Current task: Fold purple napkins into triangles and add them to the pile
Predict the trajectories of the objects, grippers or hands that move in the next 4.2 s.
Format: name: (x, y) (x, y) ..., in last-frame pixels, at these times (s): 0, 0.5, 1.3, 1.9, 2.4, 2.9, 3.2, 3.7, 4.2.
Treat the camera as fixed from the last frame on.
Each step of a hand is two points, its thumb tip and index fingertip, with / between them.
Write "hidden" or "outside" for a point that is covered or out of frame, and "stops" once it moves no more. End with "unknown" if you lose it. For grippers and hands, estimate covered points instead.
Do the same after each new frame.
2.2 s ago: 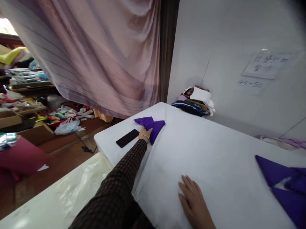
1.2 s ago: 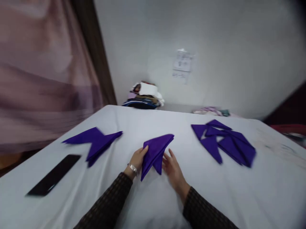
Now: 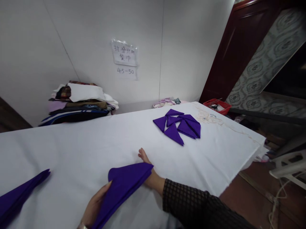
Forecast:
purple napkin: (124, 184) (129, 166) (132, 167) (131, 167) (121, 167) (121, 168) (122, 171) (122, 171) (123, 174)
left hand: (113, 184)/(114, 184) (87, 173)/(98, 167) (131, 182)/(131, 174) (124, 177)/(128, 179) (98, 180)/(98, 176) (99, 180)/(98, 175) (99, 177)/(99, 176) (101, 175)/(101, 178) (104, 175)/(102, 182)
right hand: (133, 168)/(136, 153) (136, 161)/(133, 167) (131, 168)/(135, 175) (131, 170)/(135, 179) (132, 171)/(135, 179) (132, 172)/(135, 180) (131, 173)/(135, 181) (131, 174)/(136, 183) (130, 186)/(129, 199)

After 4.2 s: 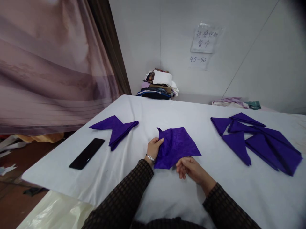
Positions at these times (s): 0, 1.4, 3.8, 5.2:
purple napkin: (175, 147) (182, 151) (182, 131) (190, 130)
left hand: (165, 139)/(161, 143) (182, 160)/(178, 158) (153, 105)/(150, 110) (135, 150)/(134, 148)
right hand: (182, 159)/(177, 167) (181, 152)/(183, 151) (227, 130)/(223, 134) (258, 160)/(249, 160)

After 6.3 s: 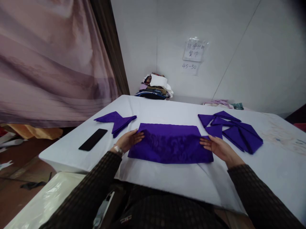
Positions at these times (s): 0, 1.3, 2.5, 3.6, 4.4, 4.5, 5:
left hand: (139, 130)/(141, 132) (137, 143)/(136, 140) (163, 150)/(163, 141) (160, 133)/(159, 127) (161, 130)/(158, 128) (162, 129)/(158, 126) (144, 126)/(137, 123)
right hand: (207, 136)/(204, 138) (198, 157)/(196, 151) (163, 159)/(162, 146) (160, 137)/(160, 129) (175, 140)/(176, 133) (176, 140)/(177, 133) unknown

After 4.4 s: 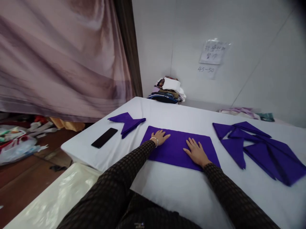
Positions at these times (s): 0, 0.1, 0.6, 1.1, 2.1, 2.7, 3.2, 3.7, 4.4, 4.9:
left hand: (169, 135)/(167, 133) (170, 135)/(166, 131) (152, 129)/(146, 126) unknown

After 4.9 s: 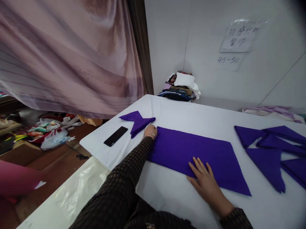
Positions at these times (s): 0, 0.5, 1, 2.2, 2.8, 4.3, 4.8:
purple napkin: (194, 154) (194, 154) (194, 154) (194, 154) (194, 154) (196, 188) (209, 172)
left hand: (156, 128)/(156, 130) (171, 139)/(168, 130) (171, 138)/(166, 130) (172, 138)/(166, 130) (151, 162)/(153, 149) (165, 188)/(167, 190) (185, 144)/(184, 153)
right hand: (188, 177)/(188, 164) (189, 176)/(188, 163) (183, 162)/(185, 148) (225, 169)/(226, 159) (225, 170)/(226, 161) (171, 216)/(164, 210) (231, 172)/(227, 170)

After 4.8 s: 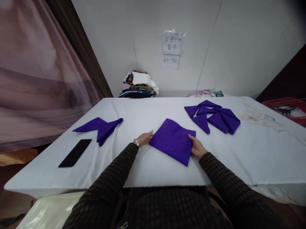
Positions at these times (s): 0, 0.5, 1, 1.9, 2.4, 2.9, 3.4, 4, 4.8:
left hand: (154, 130)/(155, 138) (157, 136)/(157, 134) (157, 136)/(158, 133) (156, 136)/(157, 133) (155, 136)/(157, 133) (156, 136)/(155, 134) (154, 141)/(155, 135) (154, 141)/(155, 136) (177, 153)/(179, 142)
right hand: (186, 136)/(184, 136) (188, 137)/(186, 135) (190, 137)/(189, 133) (195, 134)/(193, 128) (181, 151)/(179, 143) (189, 160)/(187, 150) (189, 164)/(187, 157) (187, 169)/(183, 162) (179, 154)/(174, 147)

